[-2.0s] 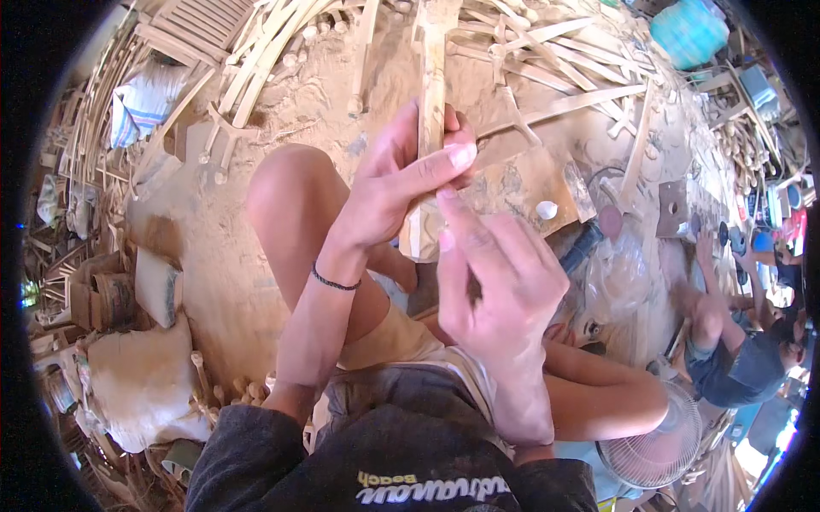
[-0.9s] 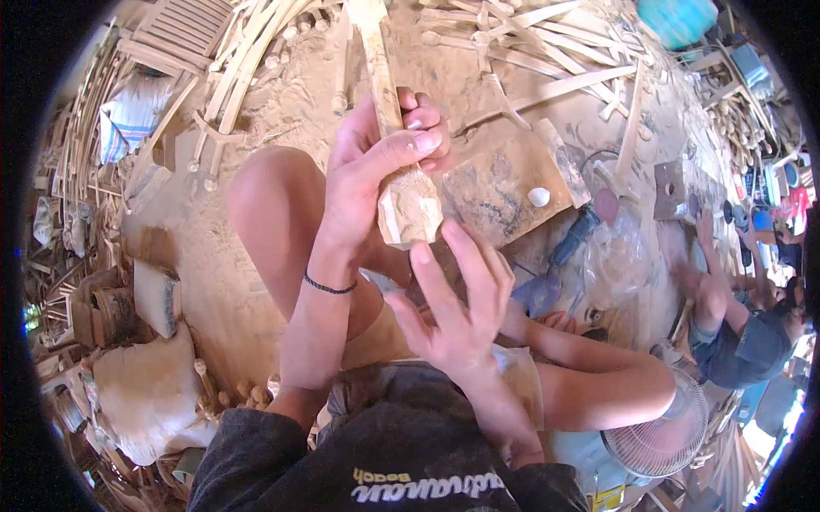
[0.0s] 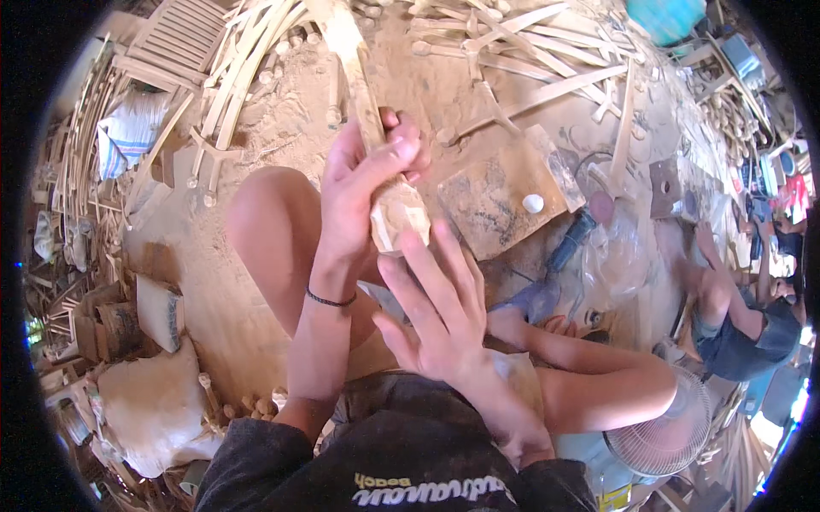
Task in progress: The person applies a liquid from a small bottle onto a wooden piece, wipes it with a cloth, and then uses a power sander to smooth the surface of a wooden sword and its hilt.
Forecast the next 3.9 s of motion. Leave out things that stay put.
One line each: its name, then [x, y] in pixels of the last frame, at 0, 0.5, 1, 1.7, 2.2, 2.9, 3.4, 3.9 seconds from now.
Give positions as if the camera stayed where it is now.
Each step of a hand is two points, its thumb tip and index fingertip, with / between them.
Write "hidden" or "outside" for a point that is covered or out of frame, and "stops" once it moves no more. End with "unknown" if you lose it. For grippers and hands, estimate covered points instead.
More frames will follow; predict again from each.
wooden sword: [351, 61] [337, 66] [342, 120] [299, 124] [314, 129] [317, 134] [304, 138] [293, 142]
small white glue bottle: [533, 204] [533, 204] [539, 198] [403, 266] [406, 270] [422, 274] [441, 296] [455, 309]
left hand: [413, 148]/[395, 119] [413, 175]/[388, 132] [404, 177]/[373, 130] [363, 174]/[345, 134] [373, 171]/[348, 131] [379, 177]/[351, 133] [363, 173]/[342, 132] [349, 170]/[327, 135]
right hand: [376, 314]/[396, 247] [556, 210]/[554, 201] [532, 197]/[540, 194] [419, 281]/[456, 257] [416, 280]/[456, 260] [413, 279]/[454, 267] [420, 303]/[455, 289] [424, 311]/[457, 298]

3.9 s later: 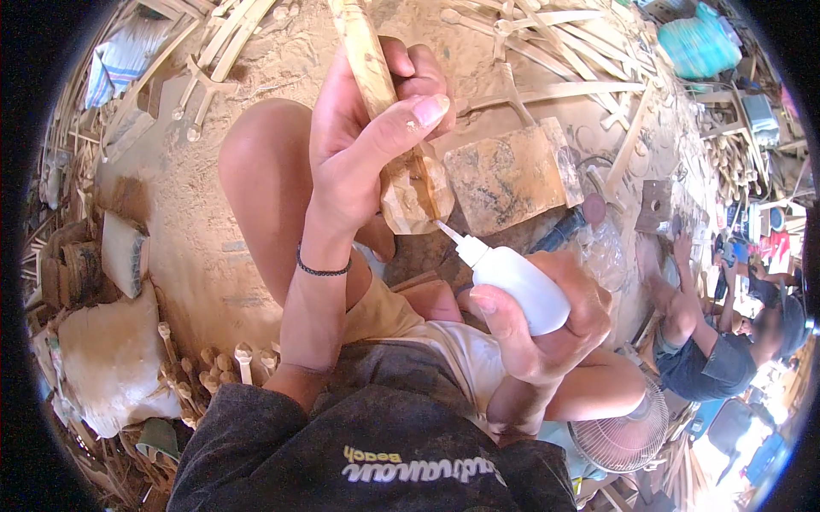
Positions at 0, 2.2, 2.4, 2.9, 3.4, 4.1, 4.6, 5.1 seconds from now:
wooden sword: [366, 61] [360, 111] [366, 119] [395, 98] [400, 100] [391, 96] [394, 97] [388, 112]
small white glue bottle: [519, 287] [524, 191] stops
left hand: [431, 111]/[408, 66] [392, 130]/[385, 141] [395, 143]/[384, 158] [437, 146]/[423, 156] [442, 140]/[429, 146] [437, 145]/[415, 149] [440, 148]/[412, 154] [425, 129]/[420, 135]
right hand: [465, 283]/[503, 274] [576, 272]/[583, 278] [580, 274]/[585, 280] [592, 276]/[595, 282] [593, 223]/[593, 219] [428, 271]/[434, 228] [431, 276]/[446, 238] [443, 238]/[451, 223]

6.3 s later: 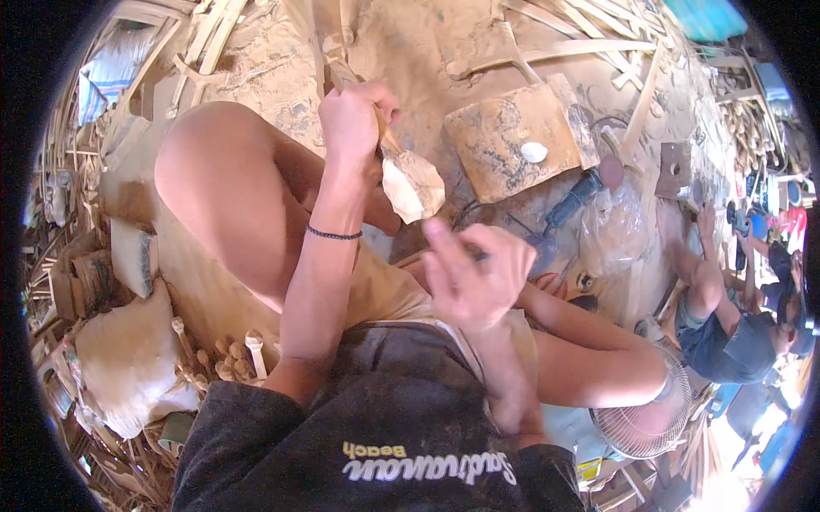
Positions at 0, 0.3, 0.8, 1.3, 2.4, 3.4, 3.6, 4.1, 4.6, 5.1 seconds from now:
wooden sword: [338, 67] [333, 45] [328, 47] [335, 66] [334, 70] [327, 67] [333, 61] [334, 63] [333, 64] [332, 53]
small white glue bottle: [533, 152] [533, 152] [530, 188] [489, 234] [490, 250] [505, 269] [503, 264] [488, 259] [490, 272] [556, 247]
left hand: [386, 96]/[370, 110] [401, 94]/[369, 101] [406, 94]/[367, 104] [406, 102]/[367, 108] [410, 108]/[359, 102] [396, 100]/[363, 98] [389, 90]/[380, 99] stops
right hand: [437, 243]/[450, 212] [527, 163]/[554, 155] [524, 196]/[531, 182] [466, 244]/[492, 219] [459, 255]/[490, 236] [484, 277]/[507, 255] [485, 274]/[508, 254] [457, 266]/[491, 248] [458, 276]/[493, 257] [555, 270]/[555, 238]

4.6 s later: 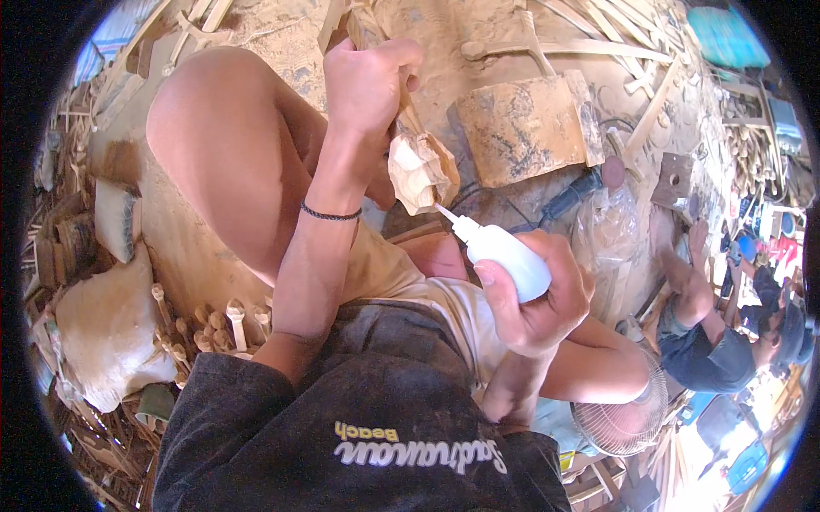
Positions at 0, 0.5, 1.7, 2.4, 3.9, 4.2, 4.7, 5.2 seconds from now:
wooden sword: [360, 23] [359, 12] [358, 37] [359, 22] [358, 22] [353, 34] [391, 68] [434, 114]
small white glue bottle: [506, 260] [570, 242] [596, 237] hidden hidden hidden hidden hidden
left hand: [413, 58]/[398, 72] [411, 55]/[387, 77] [387, 48]/[372, 63] [397, 43]/[384, 50] [402, 50]/[400, 54] [399, 58]/[395, 65] [441, 95]/[428, 116] [357, 55]/[360, 61]
right hand: [471, 260]/[508, 245] [567, 265]/[567, 232] [584, 234]/[589, 243] [606, 241]/[601, 240] [451, 136]/[456, 95] [448, 130]/[461, 95] [461, 135]/[462, 140] [491, 207]/[478, 211]

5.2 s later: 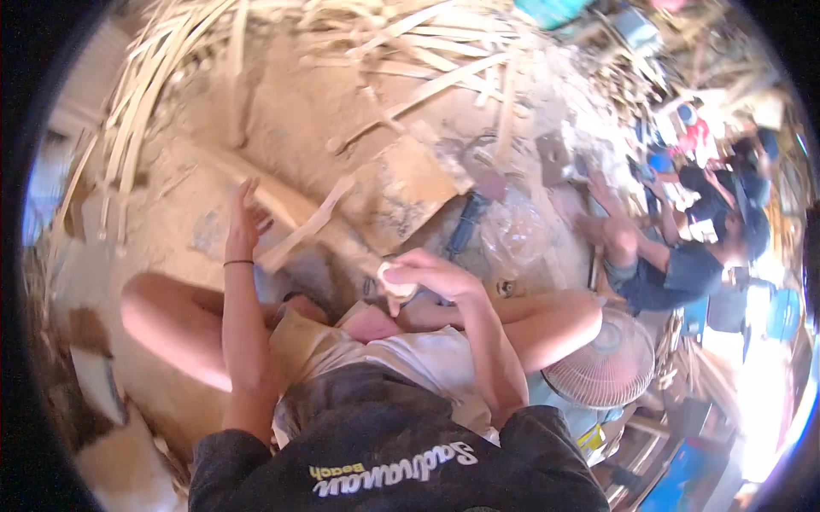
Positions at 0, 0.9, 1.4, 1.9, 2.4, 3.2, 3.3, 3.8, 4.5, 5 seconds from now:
wooden sword: [314, 220] [239, 188] [239, 185] [256, 197] [278, 209] [313, 208] [314, 209] [314, 210] [309, 213] [306, 210]
blue angle grinder with sanding disc: [469, 219] [468, 220] [513, 200] [469, 254] [436, 261] [409, 260] [411, 260] stops
left hand: [247, 190]/[251, 193] [164, 134]/[179, 148] [161, 151]/[167, 158] [176, 160]/[181, 165] [197, 179]/[195, 192] [233, 161]/[223, 184] [234, 159]/[224, 182] [230, 162]/[221, 180] [223, 172]/[215, 182] [221, 170]/[211, 183]
right hand: [385, 272]/[381, 279] [458, 221]/[456, 221] [492, 219]/[504, 211] [471, 233]/[480, 225] [428, 238]/[452, 241] [389, 251]/[425, 223] [391, 252]/[427, 224] [396, 254]/[431, 230] stops

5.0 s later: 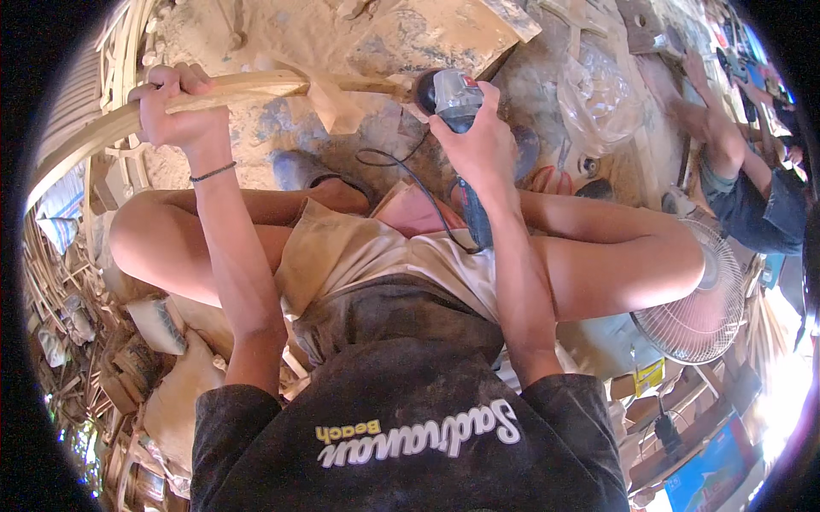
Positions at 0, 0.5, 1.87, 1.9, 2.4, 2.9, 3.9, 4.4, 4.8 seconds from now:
wooden sword: [292, 83] [275, 81] [262, 86] [262, 85] [252, 87] [248, 97] [254, 89] [261, 101] [261, 91]
blue angle grinder with sanding disc: [464, 131] [460, 127] [469, 131] [470, 130] [458, 127] [460, 126] [478, 129] [488, 125] [478, 126]
left hand: [164, 87]/[160, 106] [162, 80]/[159, 96] [166, 94]/[166, 110] [168, 94]/[167, 109] [178, 96]/[180, 106] [184, 97]/[187, 107] [173, 95]/[175, 98] [183, 103]/[197, 103] [179, 93]/[185, 107]
right hand: [434, 119]/[482, 89] [430, 115]/[478, 82] [441, 116]/[490, 91] [441, 116]/[492, 90] [429, 115]/[473, 85] [429, 114]/[474, 85] [449, 115]/[496, 89] [466, 106]/[514, 88] [456, 111]/[501, 78]

